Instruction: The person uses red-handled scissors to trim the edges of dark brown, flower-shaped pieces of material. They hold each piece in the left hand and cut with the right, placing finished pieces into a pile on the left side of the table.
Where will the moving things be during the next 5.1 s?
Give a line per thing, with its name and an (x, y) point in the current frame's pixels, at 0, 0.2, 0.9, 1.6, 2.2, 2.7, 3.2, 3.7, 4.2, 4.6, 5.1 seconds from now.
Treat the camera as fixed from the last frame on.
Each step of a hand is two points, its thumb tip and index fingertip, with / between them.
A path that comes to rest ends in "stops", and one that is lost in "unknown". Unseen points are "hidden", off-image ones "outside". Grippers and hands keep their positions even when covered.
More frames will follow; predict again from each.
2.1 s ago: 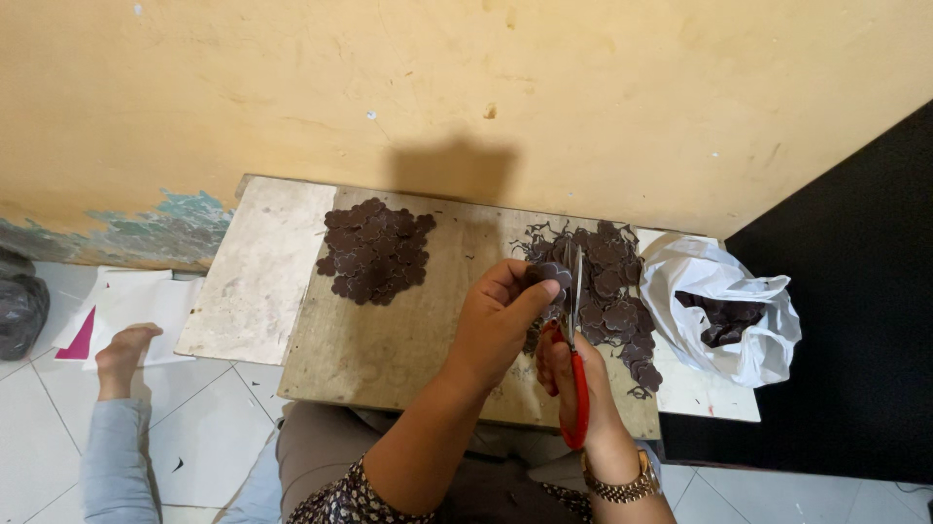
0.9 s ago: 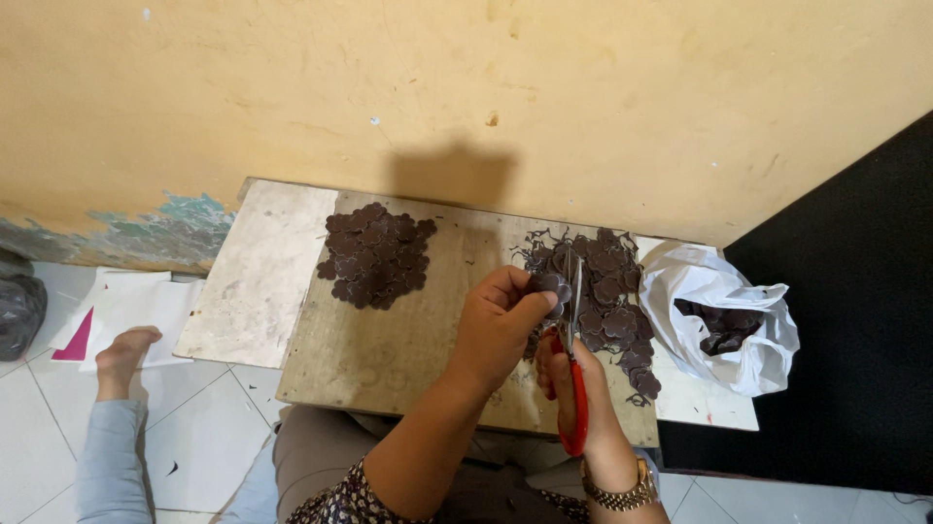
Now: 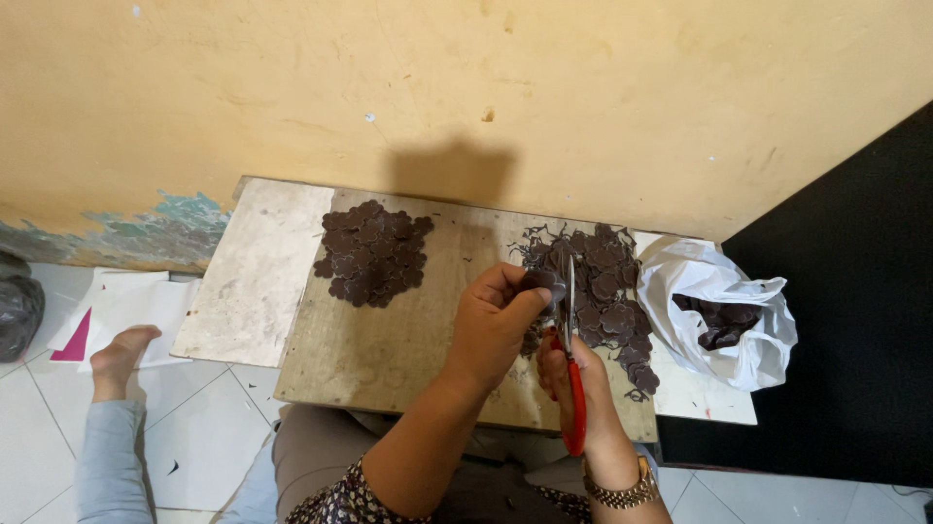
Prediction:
right hand: (552, 347)/(542, 361) (551, 347)/(542, 364) (563, 348)/(541, 350) (559, 344)/(542, 359) (555, 352)/(533, 363) (560, 347)/(540, 363) (555, 353)/(538, 370) (547, 357)/(534, 362) (552, 356)/(539, 362) (555, 363)/(530, 357) (562, 366)/(526, 353)

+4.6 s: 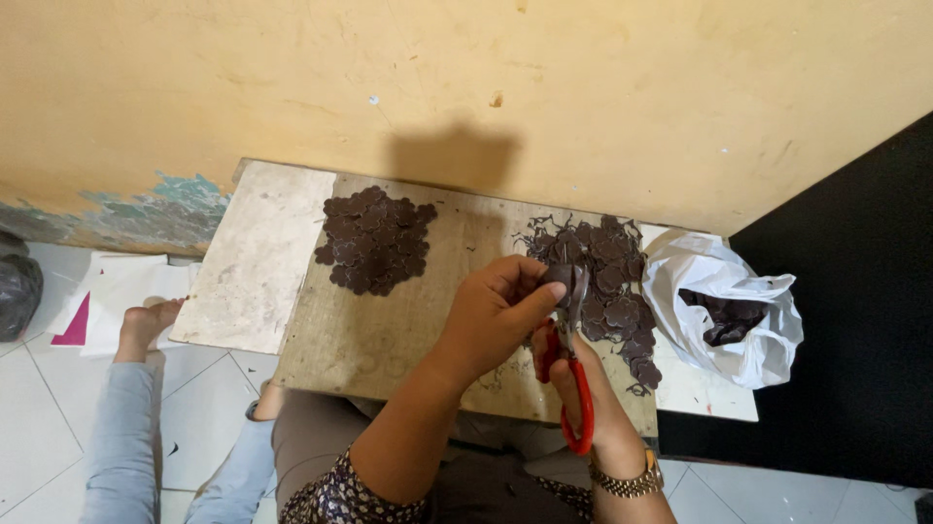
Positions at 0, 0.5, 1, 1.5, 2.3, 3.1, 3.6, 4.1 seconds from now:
dark brown flower-shaped piece: (564, 281) (563, 286) (565, 292) (561, 296) (568, 304) (564, 296) (565, 295) (554, 293)
left hand: (556, 292)/(554, 290) (558, 299)/(555, 298) (561, 305)/(555, 300) (560, 308)/(558, 308) (572, 316)/(561, 324) (561, 305)/(561, 311) (563, 304)/(564, 308) (554, 300)/(557, 297)
right hand: (562, 360)/(535, 352) (570, 364)/(531, 349) (571, 368)/(535, 356) (576, 375)/(541, 366) (577, 368)/(539, 360) (574, 371)/(535, 350) (581, 359)/(547, 363) (568, 355)/(546, 368)

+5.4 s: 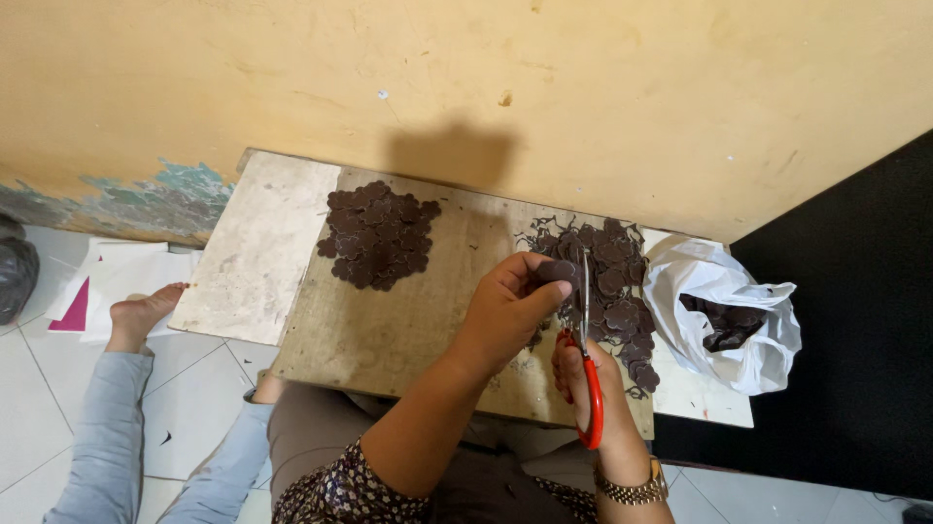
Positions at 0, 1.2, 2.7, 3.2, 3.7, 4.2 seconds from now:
dark brown flower-shaped piece: (558, 275) (573, 285) stops
left hand: (563, 289)/(562, 275) (576, 300)/(575, 286) (576, 301)/(569, 280) (572, 298)/(564, 270) (573, 305)/(558, 267) (567, 299)/(544, 252)
right hand: (573, 345)/(559, 369) (576, 351)/(556, 360) (576, 362)/(560, 369) stops

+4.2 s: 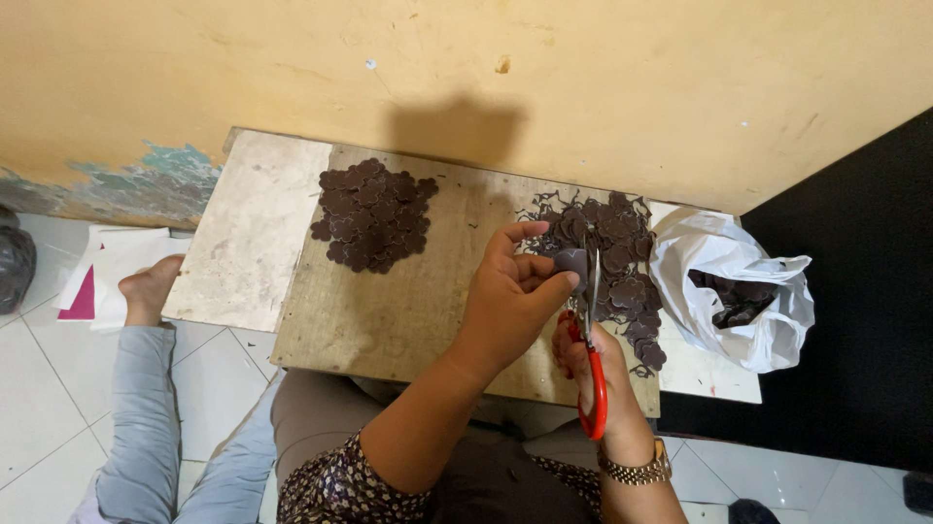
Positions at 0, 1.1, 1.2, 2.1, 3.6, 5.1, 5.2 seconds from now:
dark brown flower-shaped piece: (573, 266) (579, 270) (581, 273) (583, 293) (578, 290) (556, 286) (554, 285)
left hand: (568, 280)/(544, 229) (576, 281)/(566, 274) (575, 284)/(563, 279) (582, 302)/(575, 301) (577, 290)/(574, 291) (564, 288)/(561, 288) (561, 287)/(560, 288)
right hand: (582, 347)/(562, 356) (578, 350)/(551, 345) (581, 352)/(547, 339) (588, 349)/(550, 341) (584, 349)/(558, 351) (579, 346)/(562, 355) (577, 345)/(564, 356)

